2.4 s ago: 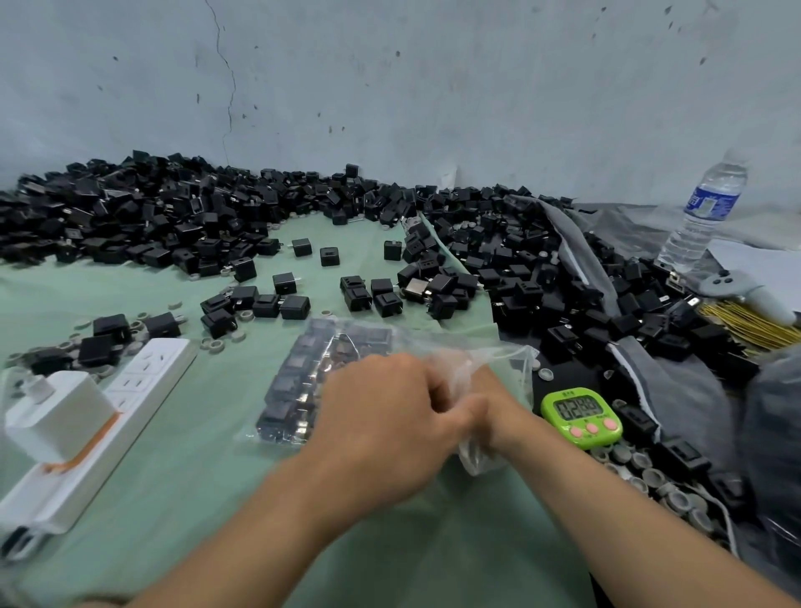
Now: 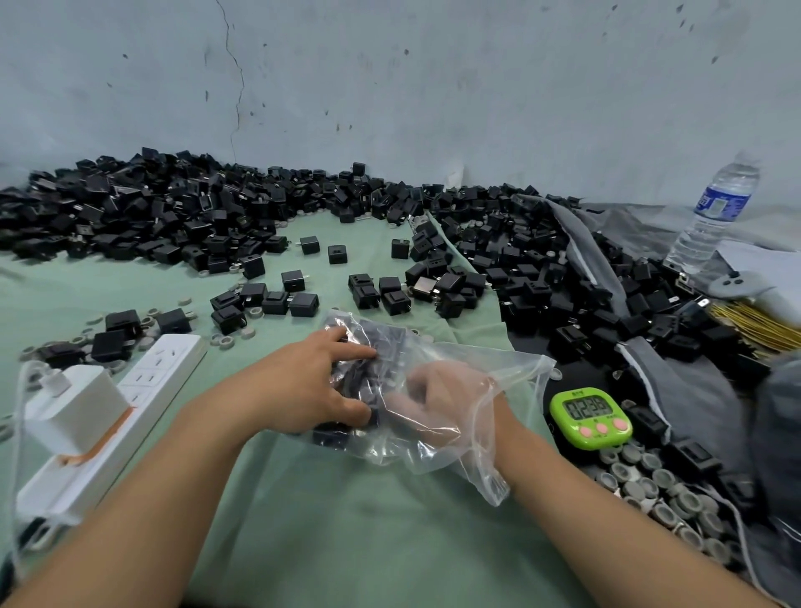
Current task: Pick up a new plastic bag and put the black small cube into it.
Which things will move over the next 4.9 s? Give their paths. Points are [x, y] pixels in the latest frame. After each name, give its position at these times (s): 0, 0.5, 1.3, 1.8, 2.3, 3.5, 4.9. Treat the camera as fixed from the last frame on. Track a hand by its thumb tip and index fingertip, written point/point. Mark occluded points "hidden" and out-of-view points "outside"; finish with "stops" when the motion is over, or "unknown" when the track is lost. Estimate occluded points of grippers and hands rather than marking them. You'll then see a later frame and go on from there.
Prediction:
clear plastic bag of black cubes: [403, 391] [404, 393] [429, 395] [412, 366] [380, 374] [394, 399] [403, 408]
small black cube charger: hidden hidden [570, 335] [581, 365] hidden [412, 440] [399, 421]
left hand: [374, 410]/[383, 343] [367, 408]/[346, 317] [401, 377]/[402, 326] [555, 433]/[475, 433] [507, 382]/[491, 403] [352, 355]/[364, 352] [350, 407]/[366, 323]
right hand: [390, 386]/[414, 402] [396, 400]/[394, 355] [574, 325]/[565, 323] [590, 379]/[568, 355] [496, 429]/[473, 424] [408, 474]/[376, 439] [370, 451]/[376, 431]

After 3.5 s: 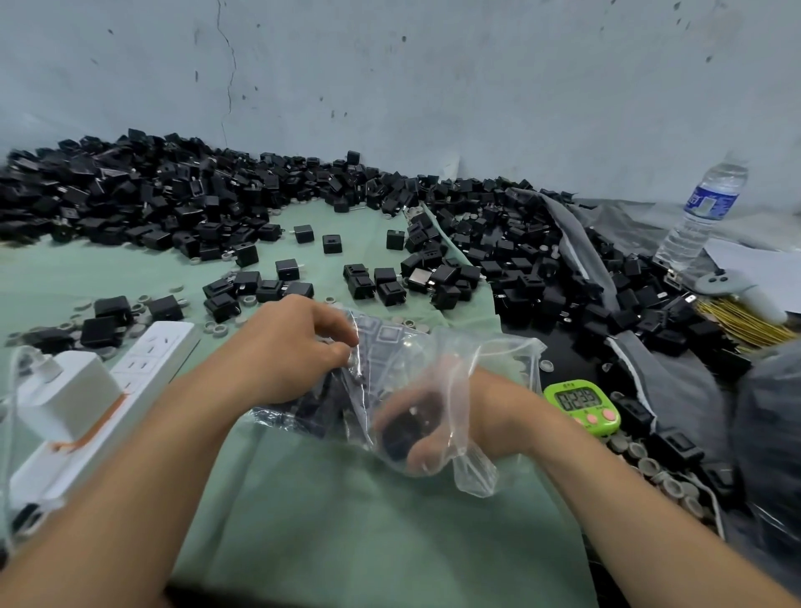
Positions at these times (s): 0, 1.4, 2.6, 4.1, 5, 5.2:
clear plastic bag of black cubes: [390, 389] [399, 397] [409, 373] [408, 362] [394, 343] [398, 352]
small black cube charger: [408, 429] [395, 410] [389, 388] hidden hidden hidden
small black cube charger: hidden hidden hidden hidden [559, 344] [528, 368]
left hand: [348, 344]/[360, 342] [345, 396]/[362, 313] [328, 399]/[352, 333] [393, 354]/[394, 306] [556, 381]/[501, 364] [497, 360]/[467, 372]
right hand: [403, 462]/[372, 428] [365, 439]/[373, 420] [373, 411]/[420, 407] [516, 337]/[486, 338] [550, 349]/[569, 332] [523, 368]/[518, 362]

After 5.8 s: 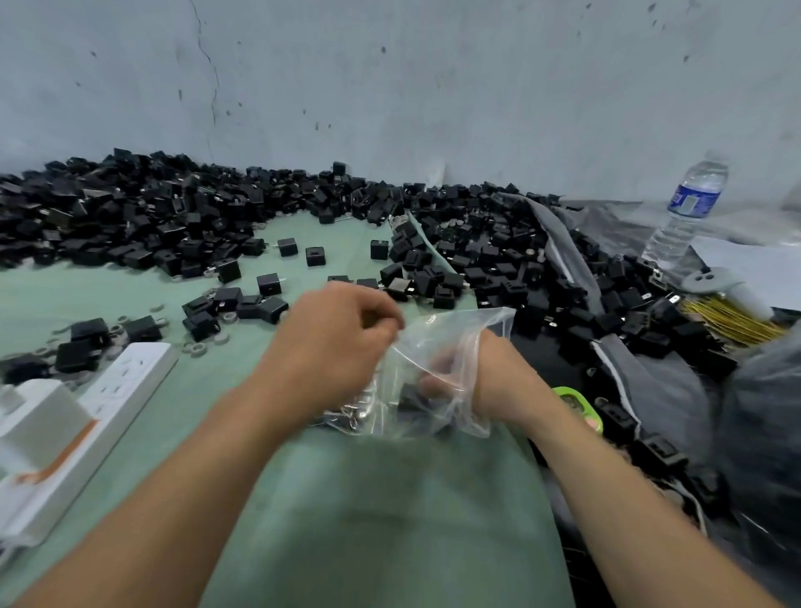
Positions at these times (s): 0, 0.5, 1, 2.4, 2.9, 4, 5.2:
clear plastic bag of black cubes: [398, 376] [387, 375] [377, 361] [381, 382] [389, 383] [388, 379] [398, 383]
small black cube charger: [418, 401] [394, 417] hidden [374, 410] [373, 414] hidden hidden
small black cube charger: [374, 302] [374, 302] [374, 302] [374, 302] [374, 302] [369, 306] [468, 294]
left hand: [394, 319]/[408, 332] [356, 410]/[352, 408] [462, 443]/[431, 431] [324, 432]/[349, 382] [337, 433]/[350, 383] [357, 411]/[384, 400] [374, 379]/[399, 371]
right hand: [419, 387]/[429, 395] [423, 404]/[391, 406] [441, 413]/[437, 412] [407, 406]/[396, 414] [397, 415]/[389, 408] [367, 305]/[370, 304] [454, 268]/[442, 277]

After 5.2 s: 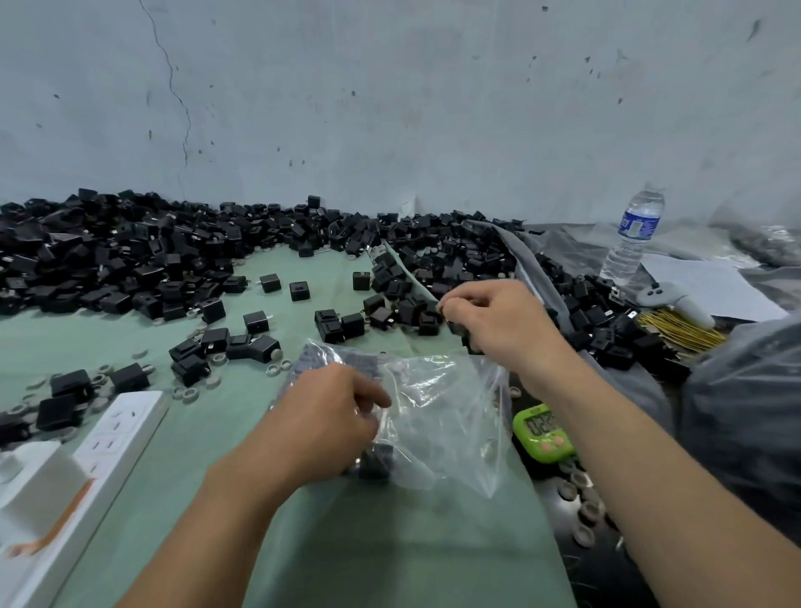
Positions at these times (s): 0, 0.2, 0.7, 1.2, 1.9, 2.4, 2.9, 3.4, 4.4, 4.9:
clear plastic bag of black cubes: [398, 414] [379, 398] [380, 401] [387, 418] [412, 423] [389, 418] [395, 420] [403, 422] [393, 425] [379, 414]
small black cube charger: [458, 326] [454, 343] [444, 385] [434, 426] [413, 427] [401, 427] [391, 433] [394, 437] hidden hidden
small black cube charger: [428, 325] [428, 325] [428, 325] [428, 325] [428, 325] [428, 325] [428, 325] [428, 325] [435, 302] [514, 422]
left hand: [375, 412]/[398, 401] [519, 434]/[464, 411] [471, 406]/[463, 430] [347, 346]/[354, 371] [420, 366]/[419, 408] [336, 406]/[354, 411] [355, 467]/[367, 397] [360, 483]/[407, 412] [362, 457]/[402, 411] [522, 463]/[473, 446]
right hand: [444, 302]/[433, 311] [520, 382]/[512, 389] [473, 427]/[485, 448] [428, 424]/[427, 415] [429, 443]/[402, 427] [408, 436]/[386, 406] [417, 438]/[388, 409] [423, 431]/[400, 407] [452, 307]/[437, 290] [526, 440]/[522, 424]

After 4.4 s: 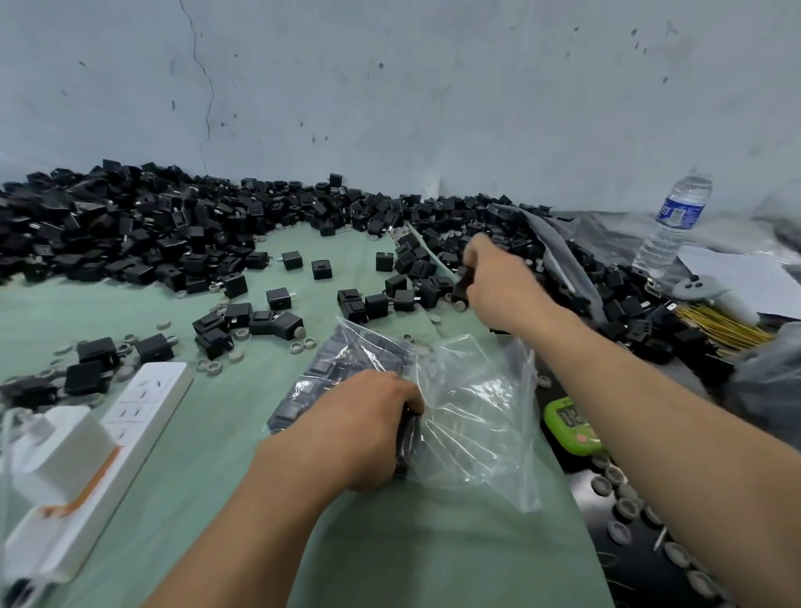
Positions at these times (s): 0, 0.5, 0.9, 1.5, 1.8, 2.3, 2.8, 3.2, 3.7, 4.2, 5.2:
clear plastic bag of black cubes: [419, 407] [408, 396] [403, 386] [417, 406] [418, 405] [421, 408] [423, 409] [420, 409] [420, 404] [420, 402] [407, 396]
small black cube charger: [464, 283] [548, 410] [518, 395] [436, 396] [429, 397] [423, 402] [424, 407] hidden hidden hidden hidden
small black cube charger: hidden hidden hidden hidden hidden hidden hidden hidden [498, 321] [546, 294] [483, 347]
left hand: [387, 438]/[428, 394] [559, 454]/[506, 433] [518, 399]/[499, 417] [376, 357]/[388, 374] [370, 440]/[386, 373] [391, 463]/[397, 364] [389, 465]/[399, 365] [459, 442]/[430, 360] [450, 428]/[428, 359] [452, 417]/[434, 356] [543, 409]/[522, 420]
right hand: [481, 290]/[467, 271] [561, 431]/[558, 414] [505, 419]/[481, 402] [447, 408]/[447, 409] [439, 404]/[422, 388] [432, 399]/[425, 397] [434, 405]/[431, 419] [512, 407]/[485, 408] [520, 328]/[489, 320] [558, 306]/[525, 291] [486, 392]/[472, 380]

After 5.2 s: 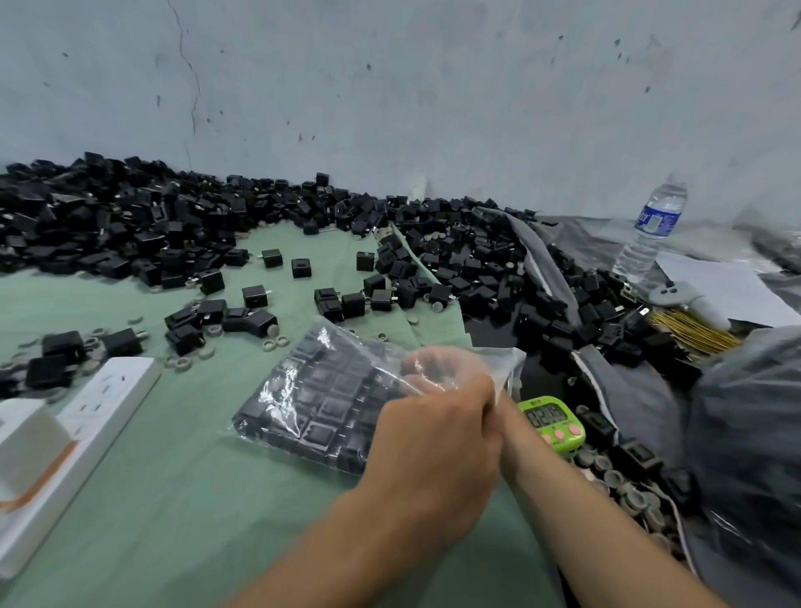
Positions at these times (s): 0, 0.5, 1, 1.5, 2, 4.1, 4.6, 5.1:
clear plastic bag of black cubes: [373, 395] [391, 406] stops
small black cube charger: [452, 348] [414, 378] [406, 377] [403, 377] hidden hidden hidden hidden
small black cube charger: hidden hidden hidden hidden hidden [439, 389] [441, 369] [404, 360]
left hand: [501, 409]/[481, 420] [390, 407]/[370, 339] [387, 411]/[366, 343] [401, 405]/[399, 341] [426, 412]/[412, 349] [387, 342]/[390, 337] [403, 367]/[401, 360] [392, 365]/[364, 305]
right hand: [455, 393]/[441, 381] [408, 373]/[409, 368] [409, 384]/[415, 368] [422, 377]/[401, 368] [564, 329]/[530, 319] [431, 414]/[432, 410] [435, 372]/[434, 379] [432, 387]/[406, 358]

